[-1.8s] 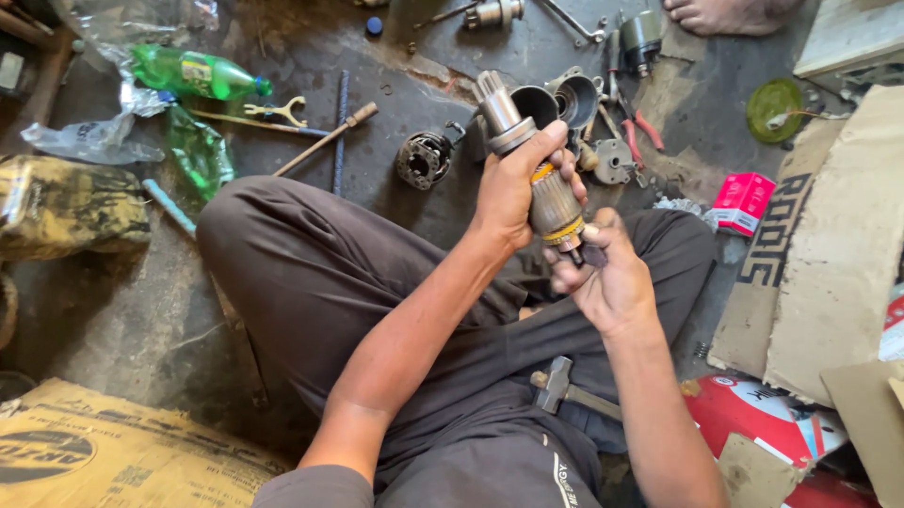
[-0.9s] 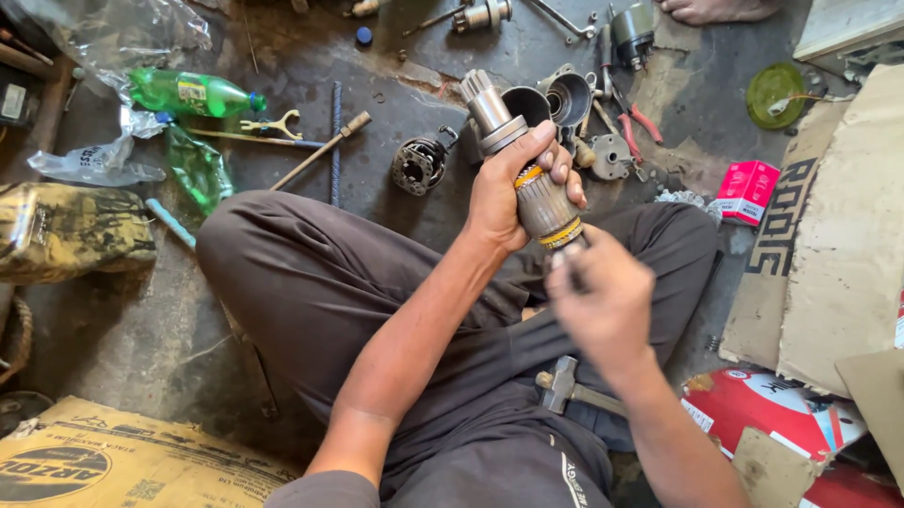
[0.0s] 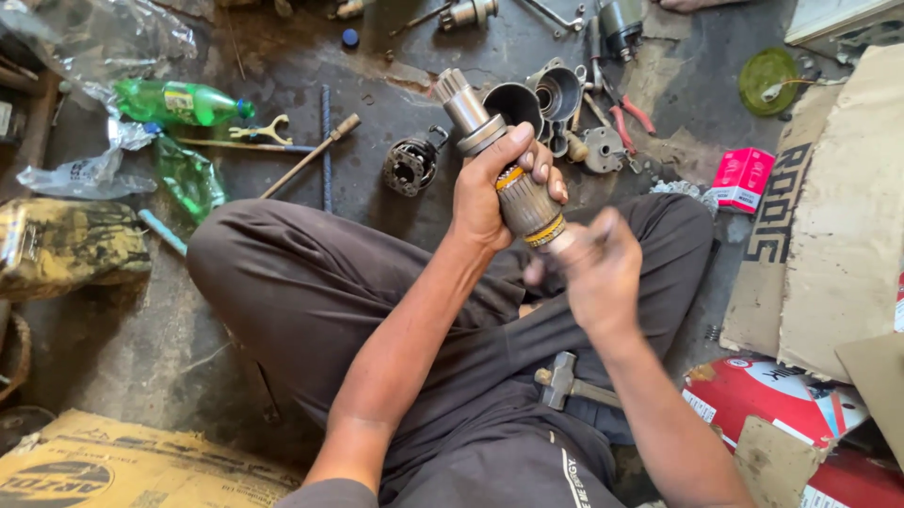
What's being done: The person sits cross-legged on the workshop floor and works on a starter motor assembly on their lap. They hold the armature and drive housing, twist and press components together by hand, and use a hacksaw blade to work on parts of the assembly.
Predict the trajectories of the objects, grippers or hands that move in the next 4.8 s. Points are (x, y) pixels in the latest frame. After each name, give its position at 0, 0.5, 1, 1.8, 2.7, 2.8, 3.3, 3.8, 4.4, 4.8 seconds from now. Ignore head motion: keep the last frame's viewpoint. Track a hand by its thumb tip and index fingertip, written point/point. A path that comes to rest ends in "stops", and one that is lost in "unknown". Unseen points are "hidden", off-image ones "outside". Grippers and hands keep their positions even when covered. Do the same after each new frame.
small dark piece of sandpaper: (554, 254) (574, 253) (554, 250) (564, 237) (581, 251) (557, 253) (554, 240) (553, 249) (557, 241) (553, 248)
left hand: (521, 129)/(520, 161) (519, 125)/(519, 156) (517, 125)/(517, 159) (512, 110)/(520, 152) (518, 118)/(518, 161) stops
right hand: (551, 239)/(565, 250) (565, 232)/(576, 234) (567, 232)/(586, 235) (560, 228)/(572, 225) (571, 227)/(581, 226) (565, 238)/(579, 235) (548, 247)/(557, 241) (556, 235)/(566, 239) (555, 233)/(576, 235) (562, 237)/(583, 240)

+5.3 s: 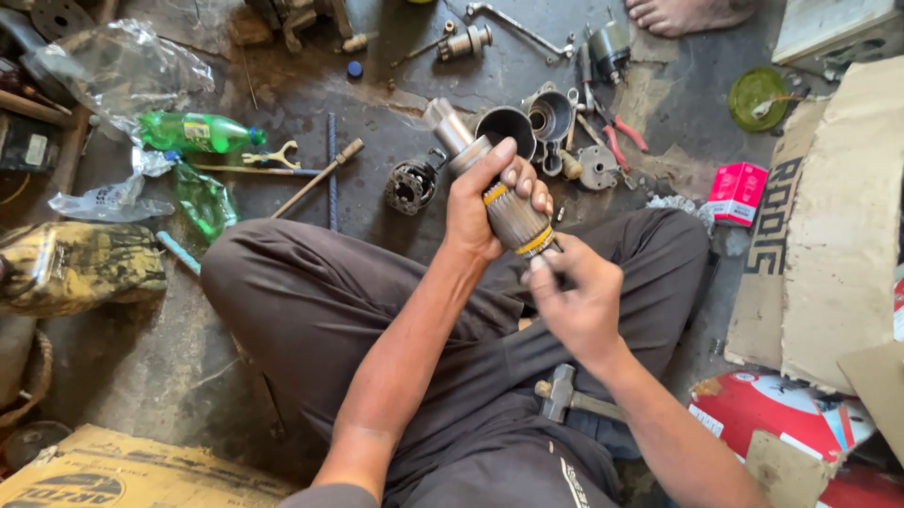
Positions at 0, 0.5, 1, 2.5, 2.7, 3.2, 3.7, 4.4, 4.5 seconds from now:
starter motor armature with pinion shaft: (501, 199) (499, 205) (496, 205) (510, 209) (505, 208) (504, 204) (513, 185) (534, 161) (537, 162)
hacksaw blade: (251, 358) (251, 358) (251, 358) (251, 358) (251, 358) (251, 358) (251, 358) (251, 358) (261, 392)
small dark piece of sandpaper: (548, 258) (574, 271) (541, 275) (547, 270) (566, 272) (572, 277) (584, 244) hidden hidden
left hand: (502, 142)/(503, 179) (499, 148)/(501, 185) (495, 148)/(497, 187) (513, 151)/(511, 189) (506, 149)/(504, 188) (505, 151)/(504, 188) (519, 141)/(522, 161) (550, 120)/(552, 136) (545, 126)/(545, 141)
right hand: (552, 251)/(568, 254) (554, 248)/(564, 247) (549, 257)/(558, 252) (541, 272)/(549, 263) (554, 253)/(563, 250) (554, 258)/(567, 255) (582, 227)/(574, 217) (262, 362)/(217, 342) (203, 404)/(159, 397)

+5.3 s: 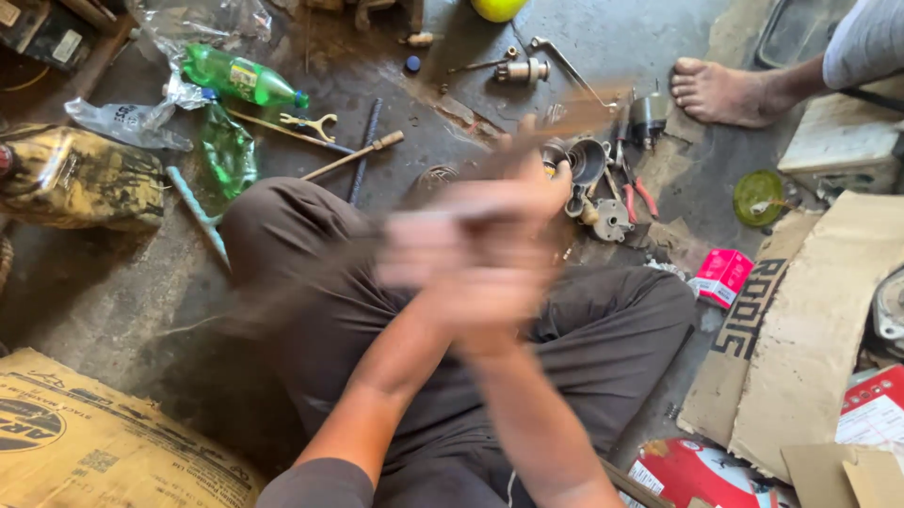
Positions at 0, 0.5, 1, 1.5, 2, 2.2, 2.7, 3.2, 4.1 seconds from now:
hacksaw blade: (445, 212) (633, 314) (646, 357) (560, 371) (553, 376) (551, 377) (545, 378) (535, 379) (619, 349)
left hand: (574, 162)/(529, 118) (551, 147)/(530, 102) (541, 152)/(488, 107) (563, 192)/(511, 128) (563, 199)/(513, 137) (561, 201)/(514, 138) (555, 200)/(509, 139) stops
right hand: (429, 223)/(448, 200) (669, 322)/(721, 288) (663, 328)/(734, 305) (558, 286)/(571, 254) (554, 283)/(564, 253) (550, 285)/(561, 254) (547, 285)/(556, 253) (546, 280)/(557, 252) (595, 280)/(589, 285)

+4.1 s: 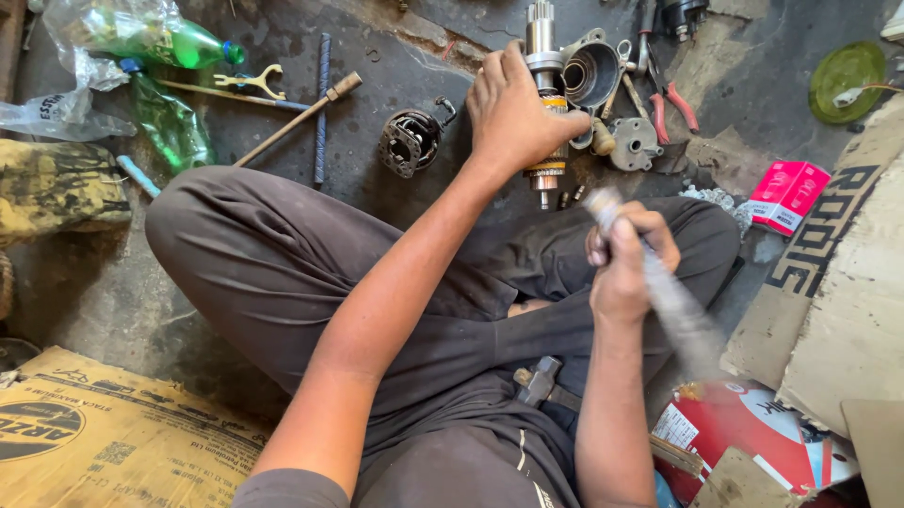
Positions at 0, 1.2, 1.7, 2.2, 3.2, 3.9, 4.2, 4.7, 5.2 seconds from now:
hacksaw blade: (661, 289) (587, 335) (660, 355) (601, 344) (580, 339) (630, 335) (626, 335) (538, 303) (628, 323)
right hand: (625, 215)/(619, 221) (560, 203)/(567, 178) (582, 219)/(592, 200) (561, 205)/(561, 198) (554, 201)/(561, 196) (571, 199)/(565, 193) (567, 193)/(562, 190) (508, 268)/(518, 273) (573, 194)/(570, 182)

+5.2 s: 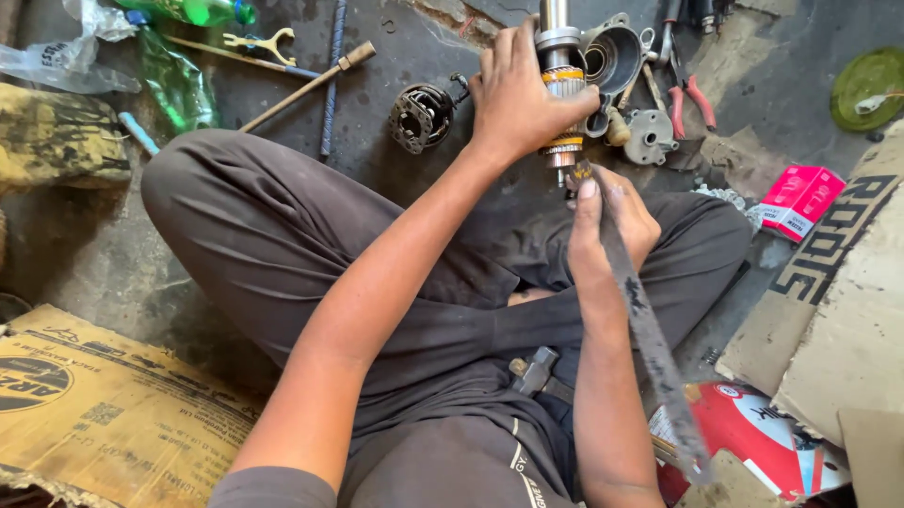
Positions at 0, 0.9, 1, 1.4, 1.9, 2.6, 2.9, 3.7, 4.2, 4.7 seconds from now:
hacksaw blade: (640, 317) (571, 324) (567, 323) (654, 384) (647, 322) (584, 320) (572, 318) (664, 322) (653, 308) (603, 310)
left hand: (587, 95)/(525, 14) (621, 117)/(593, 126) (619, 112)/(592, 124) (619, 106)/(592, 110) (622, 106)/(588, 112) (627, 108)/(598, 119) (631, 103)/(600, 118) (634, 94)/(602, 108) stops
right hand: (591, 181)/(589, 168) (578, 180)/(581, 161) (578, 191)/(581, 174) (630, 236)/(651, 208) (596, 182)/(607, 160) (586, 182)/(592, 160) (587, 172)/(593, 154) (608, 175)/(616, 160) (599, 168)/(607, 151) (595, 167)/(597, 149)

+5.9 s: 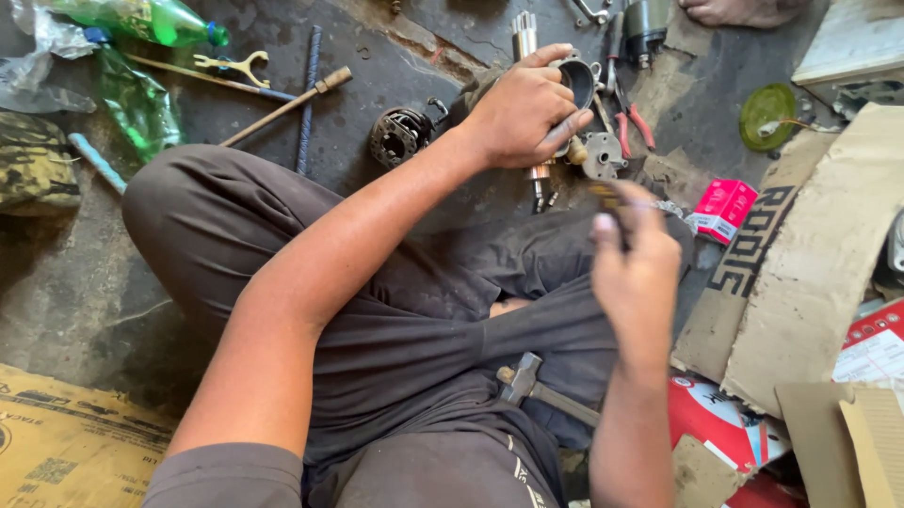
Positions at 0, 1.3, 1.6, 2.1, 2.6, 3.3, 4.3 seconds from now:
starter motor armature with pinion shaft: (533, 110) (540, 107) (542, 107) (540, 114) (544, 122) (541, 126) (517, 82)
hacksaw blade: (619, 219) (650, 285) (668, 277) (695, 274) (695, 276) (735, 215) (661, 165)
left hand: (586, 118)/(557, 129) (598, 116)/(566, 121) (599, 113)/(566, 119) (601, 113)/(566, 118) (602, 112)/(572, 120) (599, 112)/(569, 122) (555, 107)/(548, 106)
right hand: (602, 215)/(627, 178) (566, 181)/(575, 171) (571, 178)/(576, 167) (569, 176)/(579, 166) (568, 178)/(580, 170) (576, 171)/(574, 155) (536, 153)/(533, 137)

